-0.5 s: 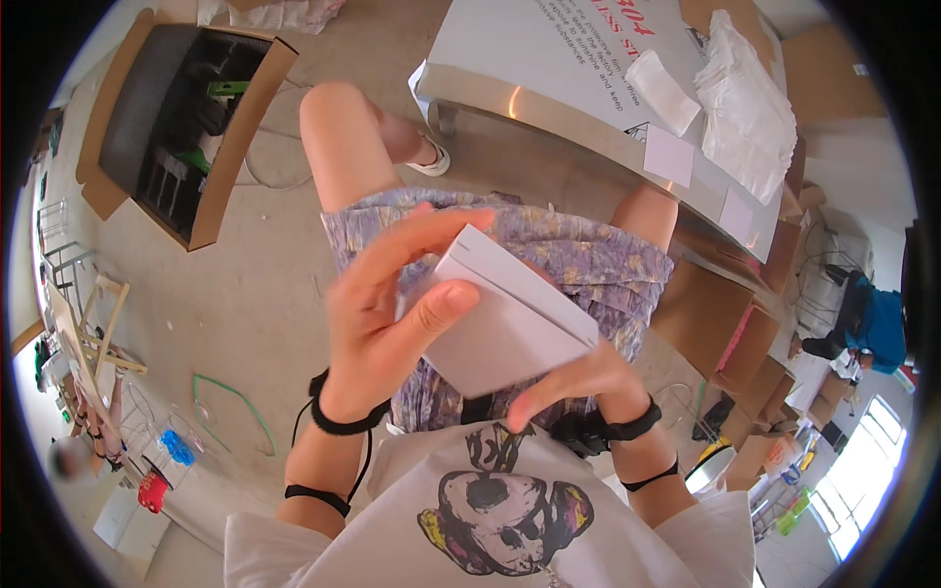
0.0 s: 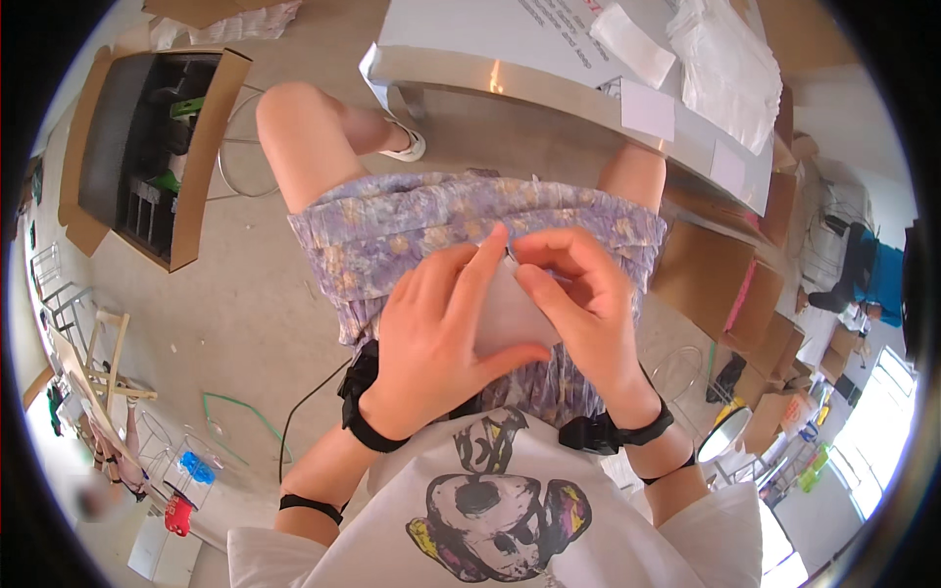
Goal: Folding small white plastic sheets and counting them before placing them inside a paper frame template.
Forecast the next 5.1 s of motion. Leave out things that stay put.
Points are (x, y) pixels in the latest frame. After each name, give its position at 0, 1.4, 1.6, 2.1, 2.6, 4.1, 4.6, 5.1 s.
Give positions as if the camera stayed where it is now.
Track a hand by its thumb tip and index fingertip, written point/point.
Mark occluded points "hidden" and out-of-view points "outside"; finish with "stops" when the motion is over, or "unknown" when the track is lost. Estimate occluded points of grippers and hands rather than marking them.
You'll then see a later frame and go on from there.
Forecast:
small white folded paper box: (503, 312) (464, 333) (468, 327) (462, 329) (461, 344) (463, 337) (502, 287) (501, 296)
left hand: (529, 339)/(497, 241) (500, 361)/(508, 260) (505, 365)/(507, 255) (508, 364)/(500, 254) (497, 379)/(511, 281) (510, 364)/(503, 264) (525, 333)/(482, 224) (447, 268)/(448, 231)
right hand: (525, 275)/(522, 253) (534, 283)/(530, 277) (531, 285)/(529, 274) (525, 292)/(528, 272) (541, 316)/(536, 303) (530, 303)/(529, 279) (552, 295)/(539, 235) (528, 257)/(508, 221)

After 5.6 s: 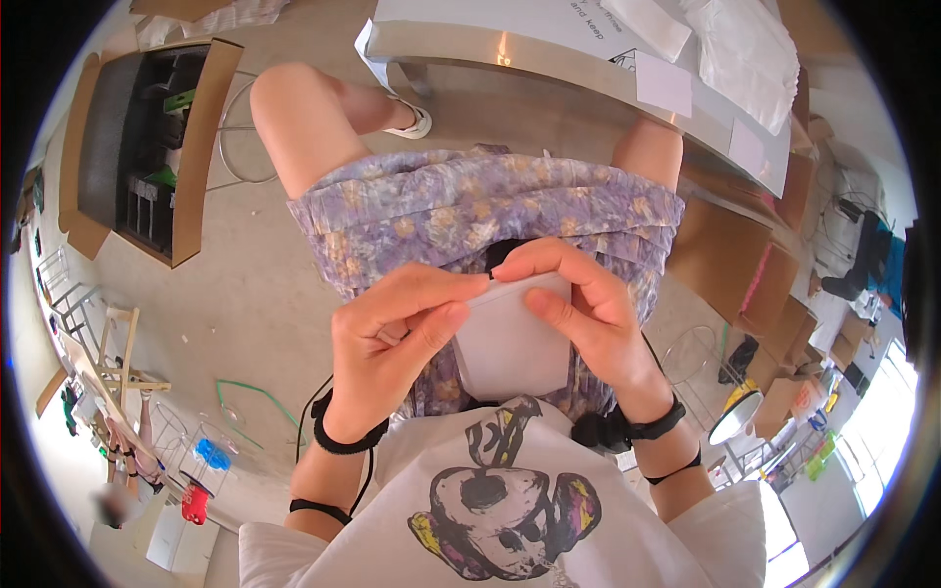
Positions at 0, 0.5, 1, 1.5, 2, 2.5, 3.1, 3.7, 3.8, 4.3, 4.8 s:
small white folded paper box: (512, 338) (512, 347) (515, 328) (515, 337) (503, 355) (487, 351) stops
left hand: (453, 315)/(467, 281) (474, 345)/(490, 302) (495, 340)/(483, 266) (531, 378)/(531, 252) (537, 383)/(538, 276) (534, 373)/(524, 269) (532, 374)/(522, 267) (533, 370)/(526, 268) (533, 369)/(526, 268) (540, 366)/(526, 271) (531, 372)/(534, 268)
right hand: (531, 299)/(507, 271) (535, 308)/(514, 289) (549, 297)/(531, 270) (558, 311)/(551, 273) (565, 329)/(557, 312) (556, 322)/(560, 308) (559, 317)/(561, 302) (555, 318)/(564, 308) (555, 318)/(564, 308) (555, 319)/(564, 311) (567, 309)/(569, 302)

